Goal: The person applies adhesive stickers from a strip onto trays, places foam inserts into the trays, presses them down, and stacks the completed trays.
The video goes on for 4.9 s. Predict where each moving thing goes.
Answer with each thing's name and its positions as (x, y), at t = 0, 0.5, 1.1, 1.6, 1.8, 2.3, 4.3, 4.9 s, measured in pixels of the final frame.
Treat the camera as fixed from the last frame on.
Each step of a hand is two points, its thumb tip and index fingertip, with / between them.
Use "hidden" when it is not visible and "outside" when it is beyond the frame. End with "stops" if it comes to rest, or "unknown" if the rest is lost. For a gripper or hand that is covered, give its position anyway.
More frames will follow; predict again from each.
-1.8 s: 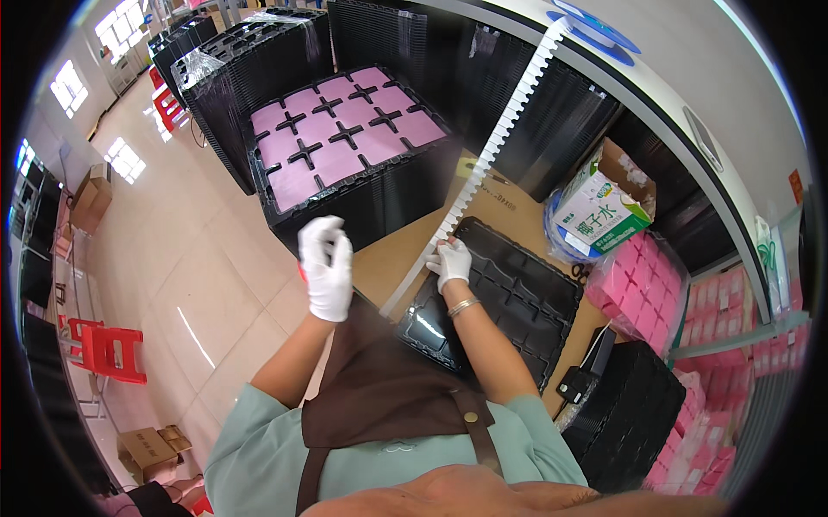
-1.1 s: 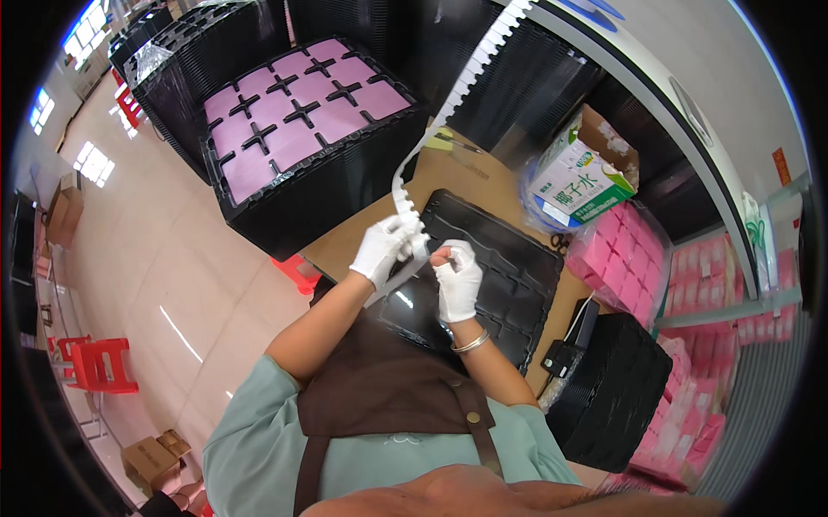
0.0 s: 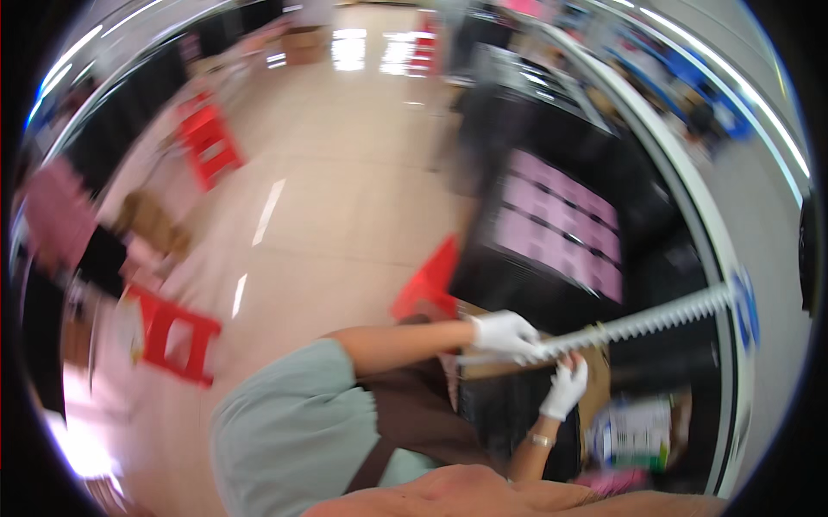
white sticker strip: (618, 330) (633, 335) (566, 243) (563, 243) (560, 233) (554, 256) (593, 281) (555, 263)
left hand: (539, 359)/(534, 359) (475, 363)/(476, 357) (355, 205)/(352, 212) (354, 194)/(354, 205) (351, 187)/(353, 194) (367, 181)/(368, 193) (513, 241)/(521, 238) (471, 233)/(477, 249)
right hand: (571, 359)/(571, 356) (740, 349)/(756, 342) (739, 347)/(748, 329) (746, 351)/(752, 332) (744, 347)/(749, 330) (742, 337)/(751, 322) (429, 315)/(432, 299) (469, 347)/(465, 338)

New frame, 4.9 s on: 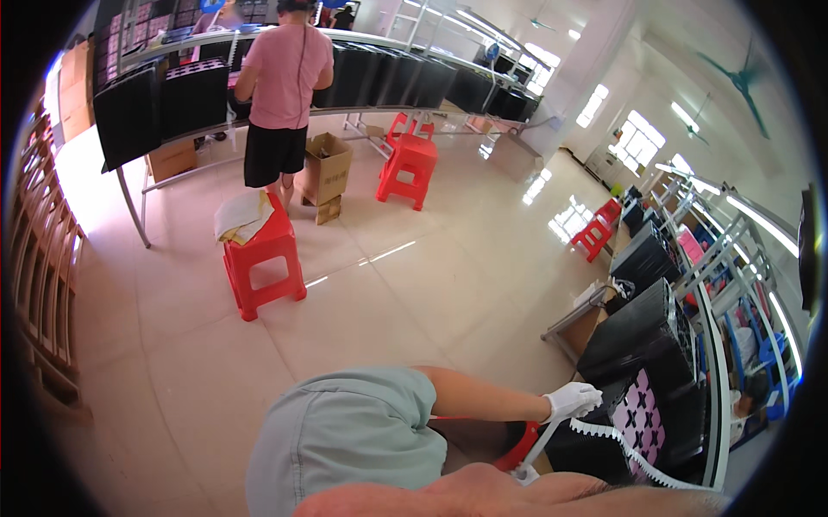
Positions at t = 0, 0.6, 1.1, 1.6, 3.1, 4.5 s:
white sticker strip: (621, 442) (613, 445) (611, 447) (634, 444) (639, 510) outside
left hand: (599, 394)/(594, 406) (516, 479)/(512, 483) (504, 477)/(500, 482) (462, 516)/(459, 515) (579, 475)/(578, 480) (535, 513)/(528, 516)
right hand: (507, 476)/(508, 468) (514, 488)/(513, 483) (515, 500)/(517, 497) unknown

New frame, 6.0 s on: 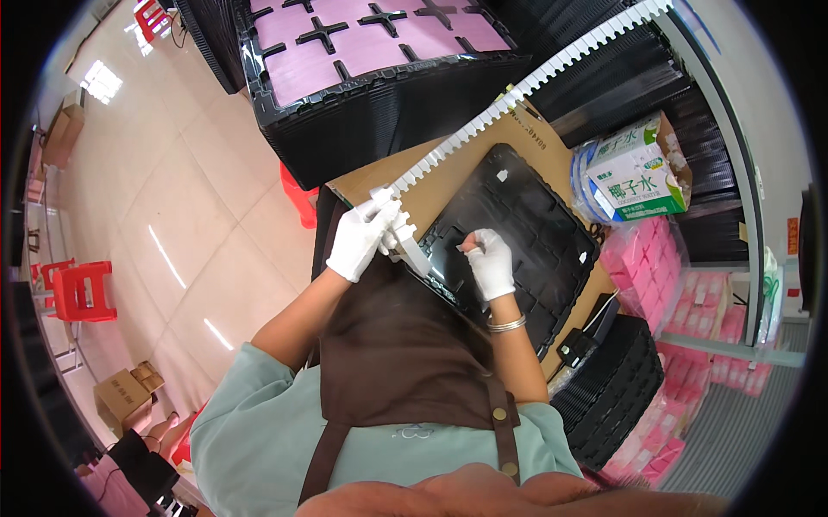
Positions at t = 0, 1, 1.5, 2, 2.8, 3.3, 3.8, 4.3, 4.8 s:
white sticker strip: (498, 109) (501, 108) (516, 102) (514, 107) (503, 109) (494, 113) (496, 113) (487, 127) (492, 116)
left hand: (395, 209)/(401, 205) (383, 198)/(387, 191) (422, 188)/(425, 180) (424, 200)/(426, 193) (417, 212)/(418, 204) (402, 206)/(407, 205) (412, 214)/(418, 219) (372, 200)/(381, 201) (408, 222)/(413, 218)
right hand: (468, 247)/(467, 245) (560, 199)/(562, 200) (672, 159)/(674, 151) (443, 239)/(442, 237) (431, 247)/(434, 247) (451, 252)/(456, 250) (437, 257)/(443, 255) (450, 257)/(458, 255) (449, 235)/(454, 229)

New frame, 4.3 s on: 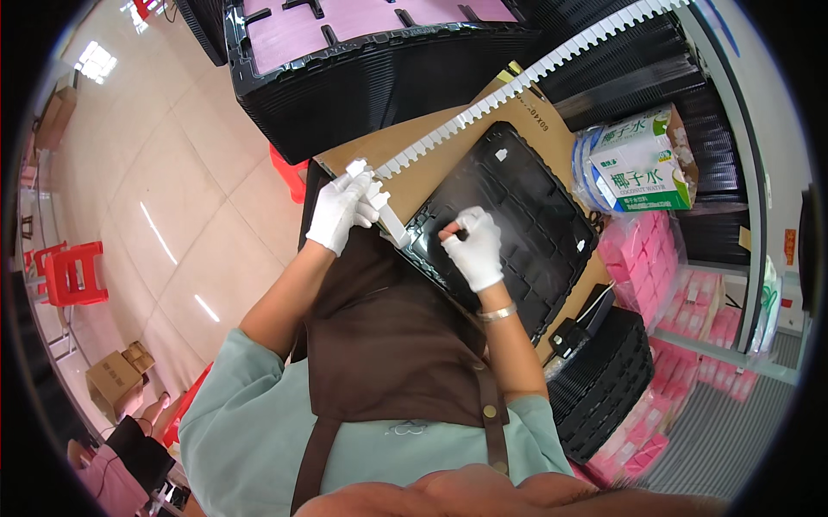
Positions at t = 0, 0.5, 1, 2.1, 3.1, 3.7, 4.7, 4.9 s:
white sticker strip: (492, 102) (500, 92) (495, 128) (516, 146) (530, 88) (529, 79) (561, 130) (558, 121)
left hand: (365, 174)/(374, 175) (402, 199)/(407, 195) (442, 219)/(446, 212) (424, 213)/(426, 206) (449, 216)/(446, 219) (446, 219)/(447, 210) (423, 224)/(424, 212) (423, 223)/(424, 212)
right hand: (445, 237)/(453, 235) (445, 214)/(450, 208) (459, 253)/(461, 250) (535, 326)/(538, 321) (545, 302)/(544, 302) (532, 312)/(539, 310) (583, 246)/(583, 243) (581, 246)/(578, 243)

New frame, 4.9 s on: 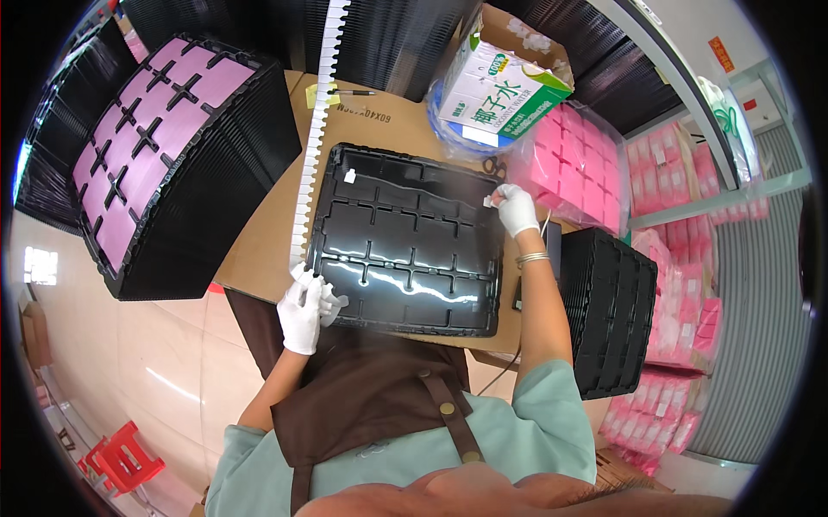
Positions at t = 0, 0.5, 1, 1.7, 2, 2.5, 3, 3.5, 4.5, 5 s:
white sticker strip: (314, 142) (306, 147) (300, 131) (281, 143) (287, 153) (331, 162) stops
pink foam insert: (576, 162) (576, 162) (576, 162) (576, 162) (576, 162) (583, 161) (516, 178) (477, 282) (415, 242) (408, 243)
small white sticker backing: (349, 176) (349, 176) (354, 179) (367, 148) (531, 39) hidden hidden hidden hidden hidden
left hand: (317, 284)/(316, 272) (318, 286)/(315, 274) (328, 286)/(329, 282) (278, 293)/(283, 287) (259, 324)/(262, 319) (219, 315)/(213, 302) (332, 243)/(365, 250) (384, 254)/(384, 267) (354, 207)/(343, 187) (353, 204)/(336, 177)
right hand: (496, 199)/(492, 197) (503, 194)/(500, 193) (367, 173)/(366, 170) (399, 140)/(396, 140) (546, 42)/(541, 34) (547, 173)/(546, 169) (478, 217)/(475, 215) (526, 256)/(545, 247) (490, 192)/(499, 177) (496, 202)/(502, 196)

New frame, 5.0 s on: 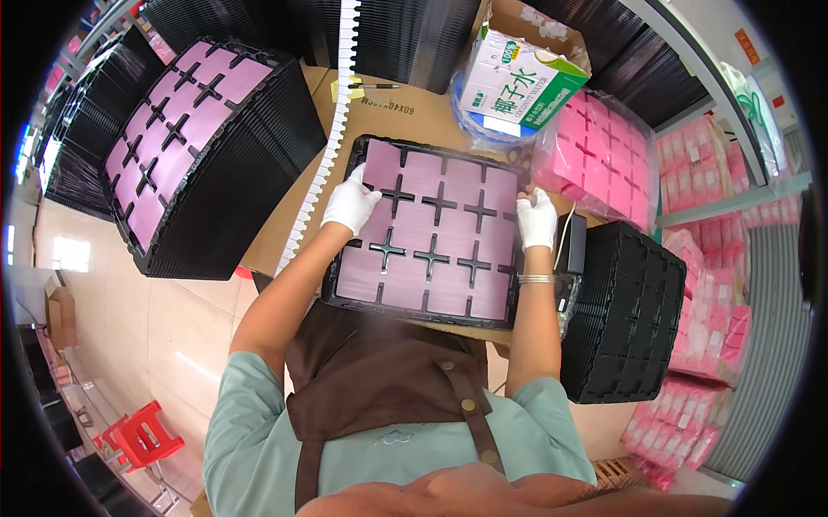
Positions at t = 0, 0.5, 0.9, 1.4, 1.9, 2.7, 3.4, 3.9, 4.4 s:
white sticker strip: (334, 142) (334, 142) (334, 142) (334, 142) (334, 142) (334, 142) (334, 142) (248, 196) (263, 146)
black plastic tray: (427, 233) (427, 233) (427, 233) (427, 233) (424, 235) (183, 116) (184, 127) stops
pink foam insert: (431, 233) (430, 230) (427, 234) (427, 234) (423, 236) (181, 115) (181, 126) (189, 126) (189, 126)
left hand: (378, 194)/(362, 168) (425, 206)/(419, 171) (401, 203)/(381, 168) (371, 324)/(357, 273) (340, 279)/(319, 261) (133, 221)/(125, 212) (134, 217)/(133, 215) (287, 294)/(292, 292) (301, 265)/(309, 263)
right hand: (521, 195)/(528, 189) (456, 220)/(478, 189) (481, 224)/(505, 198) (451, 335)/(487, 296) (512, 282)/(523, 281) (406, 269)/(406, 257) (419, 256)/(417, 246) (377, 260)/(375, 256) (324, 277)/(325, 274)

